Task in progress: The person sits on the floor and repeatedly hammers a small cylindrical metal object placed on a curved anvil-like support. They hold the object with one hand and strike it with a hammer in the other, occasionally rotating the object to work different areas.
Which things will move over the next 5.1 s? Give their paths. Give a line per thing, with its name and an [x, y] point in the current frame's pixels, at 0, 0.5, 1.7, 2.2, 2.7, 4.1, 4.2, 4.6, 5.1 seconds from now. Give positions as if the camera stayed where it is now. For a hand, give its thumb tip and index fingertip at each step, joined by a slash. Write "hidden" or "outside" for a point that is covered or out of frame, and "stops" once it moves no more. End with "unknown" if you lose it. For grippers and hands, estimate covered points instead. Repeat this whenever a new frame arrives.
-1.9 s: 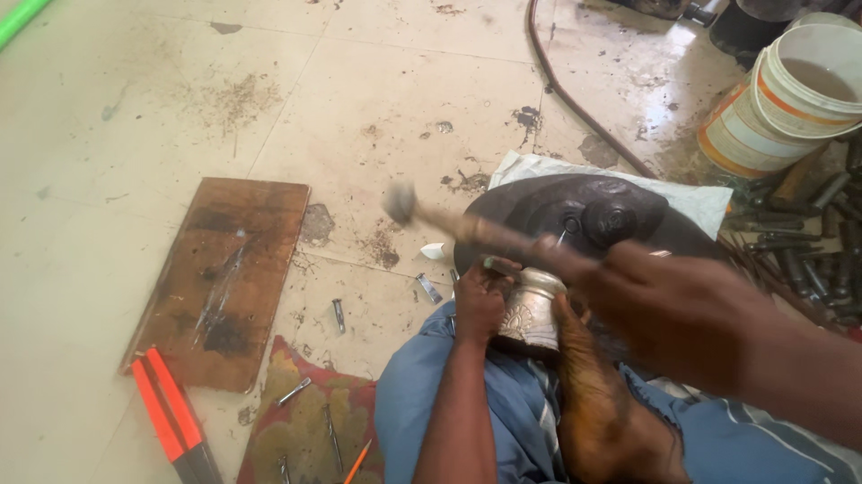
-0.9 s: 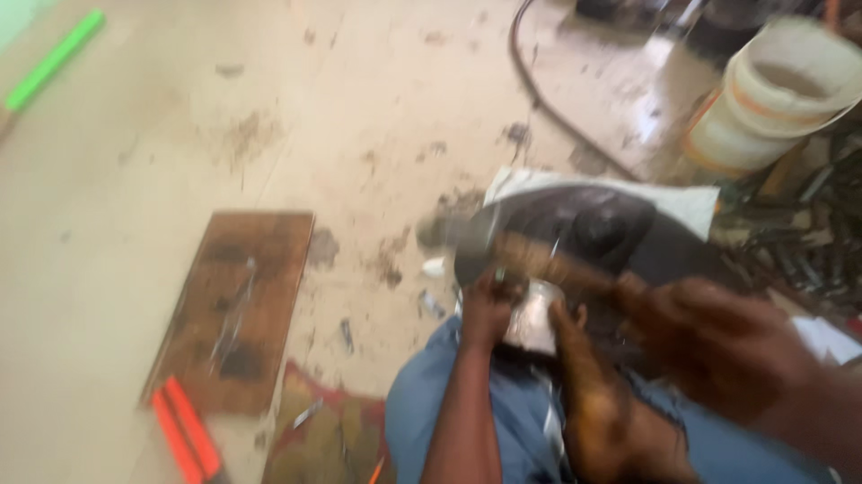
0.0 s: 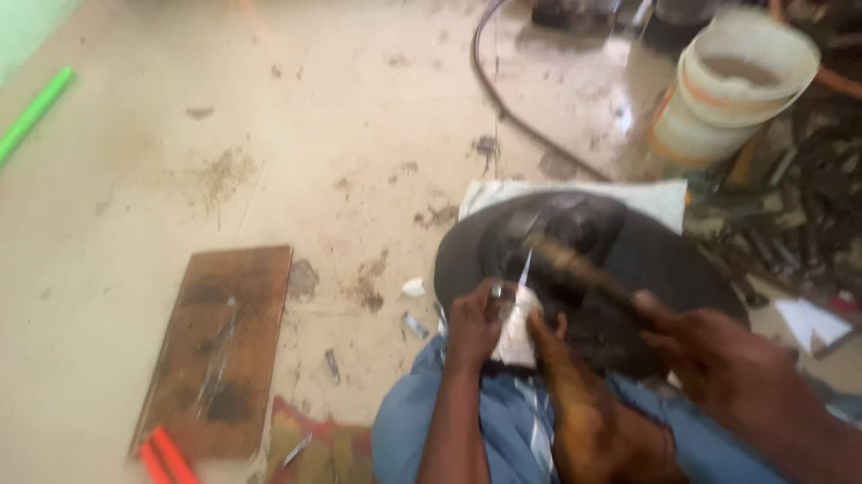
wooden-handled hammer: [613, 292] [618, 332] [620, 318] [611, 329] [665, 297] [633, 283] [613, 279] [546, 241] [579, 280]
small steel punch: [501, 294] hidden [529, 289] [534, 293] [434, 317] [474, 271] [469, 272] [474, 273] [477, 283]
left hand: [501, 297]/[507, 285] [511, 285]/[517, 269] [526, 291]/[541, 281] [527, 286]/[542, 270] [450, 300]/[441, 295] [484, 280]/[481, 265] [484, 281]/[484, 265] [480, 284]/[486, 269] [486, 286]/[487, 272]
right hand: [658, 353]/[647, 300] [648, 360]/[630, 313] [662, 381]/[673, 369] [652, 383]/[649, 354] [676, 350]/[691, 316] [661, 339]/[659, 285] [641, 330]/[633, 277] [597, 312]/[568, 248] [609, 321]/[573, 289]

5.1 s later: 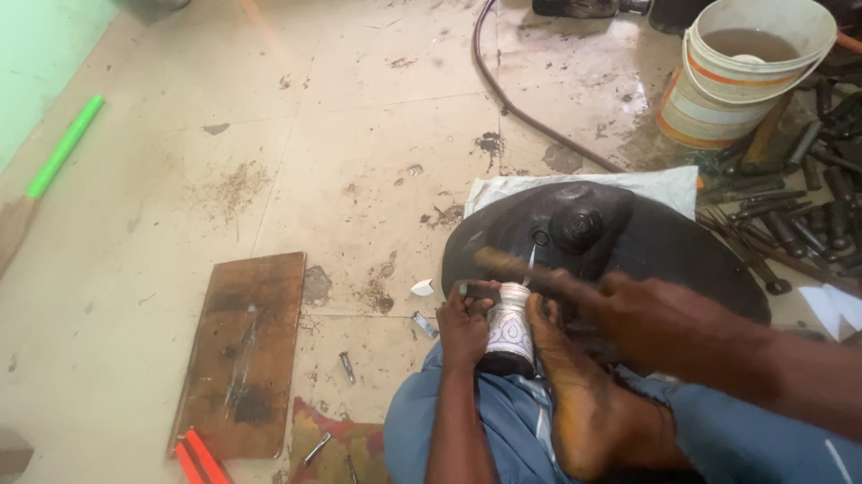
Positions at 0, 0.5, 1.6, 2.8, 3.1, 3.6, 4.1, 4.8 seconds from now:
wooden-handled hammer: [572, 289] [583, 247] [611, 350] [636, 321] [630, 320] [608, 316] [589, 298] [588, 337]
small steel punch: [477, 290] [495, 272] hidden [523, 280] [453, 266] [471, 276] [488, 285] [508, 298]
left hand: [486, 294]/[486, 280] [493, 290]/[499, 281] [507, 299]/[503, 292] [519, 297]/[514, 297] [476, 287]/[481, 268] [486, 297]/[489, 288] [485, 292]/[483, 267] [506, 300]/[506, 285]
right hand: [605, 332]/[567, 299] [638, 336]/[609, 275] [648, 392]/[627, 352] [668, 396]/[673, 383] [663, 389]/[658, 336] [645, 362]/[638, 294] [643, 362]/[595, 296] [639, 408]/[623, 364]

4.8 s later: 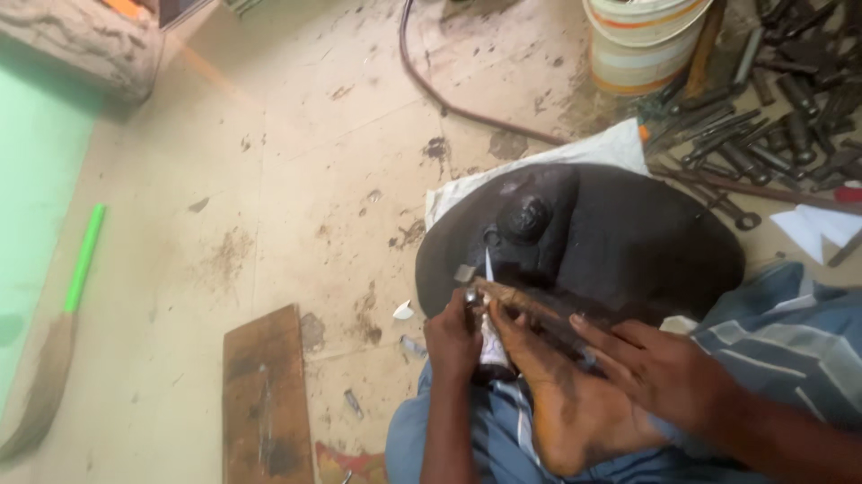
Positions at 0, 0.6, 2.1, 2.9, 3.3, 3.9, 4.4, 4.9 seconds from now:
wooden-handled hammer: [555, 320] [636, 281] [553, 243] [470, 271] [540, 281] [585, 286] [543, 318] [574, 305]
engraved silver cylindrical vessel: [492, 340] [483, 324] [499, 334] stops
small steel punch: [473, 300] [433, 344] [455, 298] [450, 301] [460, 288] [437, 290] [471, 298] [474, 301]
left hand: [472, 301]/[467, 288] [429, 324]/[429, 321] [466, 306]/[463, 295] [464, 313]/[458, 302] [469, 311]/[468, 300] [459, 299]/[457, 291] [481, 298]/[478, 290] [480, 297]/[475, 285]
right hand: [619, 381]/[593, 341] [652, 330]/[660, 285] [613, 329]/[591, 272] [571, 347]/[513, 301] [606, 363]/[566, 312] [641, 348]/[620, 294] [609, 352]/[562, 311] [635, 359]/[611, 311]

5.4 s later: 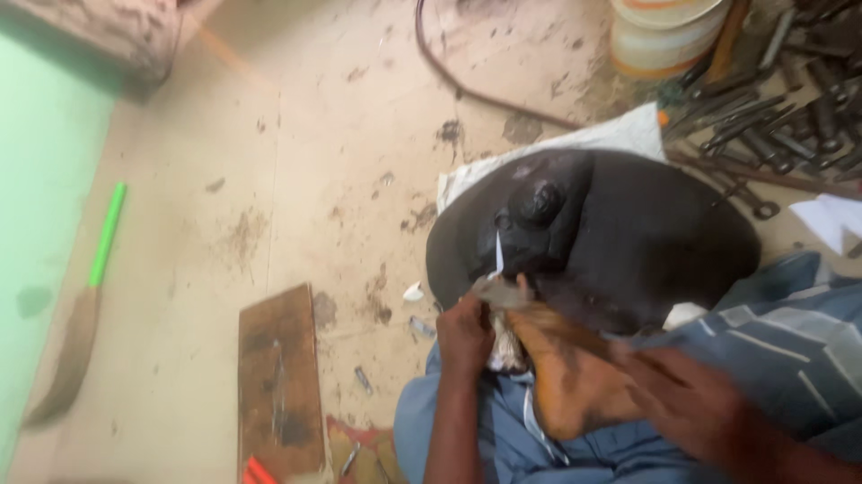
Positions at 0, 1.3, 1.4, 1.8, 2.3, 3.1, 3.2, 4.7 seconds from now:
wooden-handled hammer: [586, 340] [595, 324] [582, 332] [667, 293] [656, 321] [684, 309] [665, 304] [665, 304]
engraved silver cylindrical vessel: [504, 335] [504, 335] [504, 335] [504, 335] [505, 333] [535, 414] [561, 449] [611, 445]
small steel punch: hidden [498, 283] [493, 299] [428, 330] hidden hidden hidden hidden
left hand: [484, 308]/[489, 299] [481, 308]/[486, 300] [480, 309]/[485, 293] [441, 335]/[432, 328] [479, 313]/[448, 292] [520, 409]/[470, 329] [520, 437]/[491, 340] [610, 425]/[531, 380]
right hand: [632, 394]/[625, 349] [634, 392]/[632, 376] [636, 384]/[624, 358] [672, 331]/[683, 301] [664, 338]/[668, 309] [676, 366]/[703, 310] [675, 406]/[676, 350] [671, 452]/[624, 418]

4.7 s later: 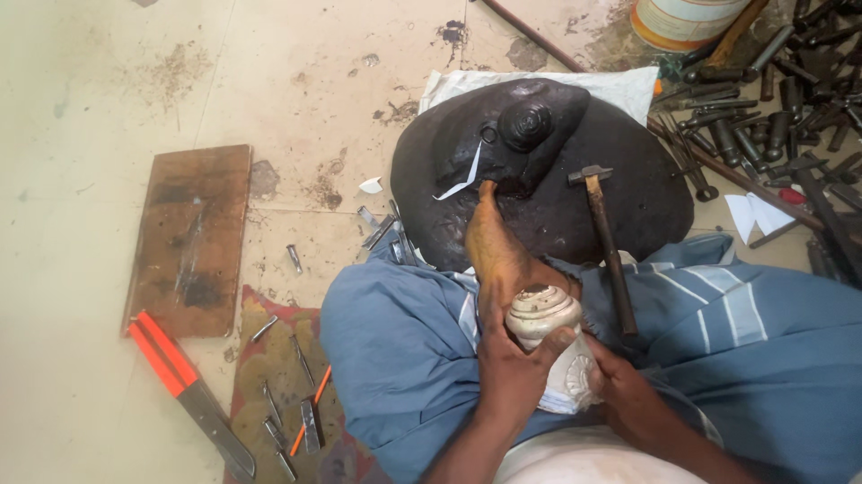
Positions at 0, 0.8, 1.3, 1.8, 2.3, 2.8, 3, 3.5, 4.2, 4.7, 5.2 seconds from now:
wooden-handled hammer: [607, 249] [607, 249] [607, 249] [607, 249] [607, 249] [607, 249] [607, 249] [607, 249] [611, 244] [622, 227] [611, 181]
engraved silver cylindrical vessel: [554, 350] [568, 356] [564, 363] [561, 364] [538, 393] [471, 204] [462, 203] [481, 204] [489, 192] stops
small steel punch: hidden hidden hidden hidden hidden hidden hidden hidden hidden [419, 160] [449, 149]
left hand: [560, 332]/[492, 285] [571, 400]/[552, 316] [581, 408]/[564, 326] [577, 417]/[553, 315] [512, 439]/[523, 342] [488, 232]/[430, 206] [490, 219]/[433, 204] [511, 210]/[451, 197] [382, 224]/[381, 221] [424, 169]/[421, 156] [457, 156]/[455, 140]
right hand: [599, 364]/[558, 335] [595, 351]/[557, 359] [589, 343]/[551, 349] [591, 347]/[555, 356] [544, 347]/[538, 361] [536, 277]/[530, 262] [560, 281]/[555, 268] [541, 292]/[533, 287] [605, 270]/[617, 247] [613, 237]/[610, 241] [618, 224]/[622, 184]

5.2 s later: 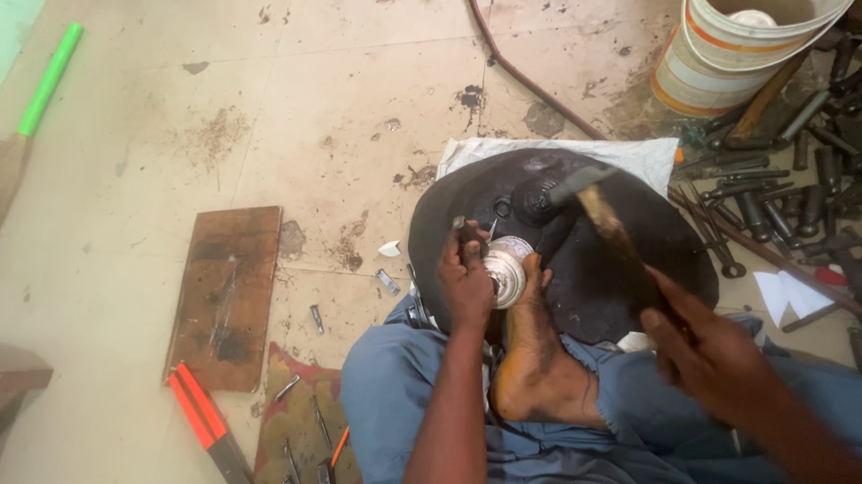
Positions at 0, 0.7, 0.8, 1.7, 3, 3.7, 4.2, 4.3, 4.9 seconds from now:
wooden-handled hammer: [640, 269] [594, 134] [563, 235] [713, 143] [674, 273] [727, 290] [602, 334] [639, 327] [613, 347]
small steel punch: [467, 231] [480, 227] [480, 231] [492, 228] [505, 250] [516, 246] [523, 251] [529, 262] [534, 272]
left hand: [475, 238]/[475, 221] [483, 239]/[486, 224] [485, 240]/[487, 226] [492, 243]/[497, 232] [503, 255]/[505, 240] [504, 258]/[514, 243] [514, 261]/[525, 242] [519, 265]/[533, 251] [516, 274]/[538, 260]
right hand: [646, 324]/[652, 275] [634, 259]/[616, 189] [595, 286]/[568, 235] [740, 263]/[755, 187] [651, 364]/[668, 316] [700, 394]/[717, 350] [633, 421]/[642, 378] [649, 422]/[662, 379] [628, 438]/[641, 406]

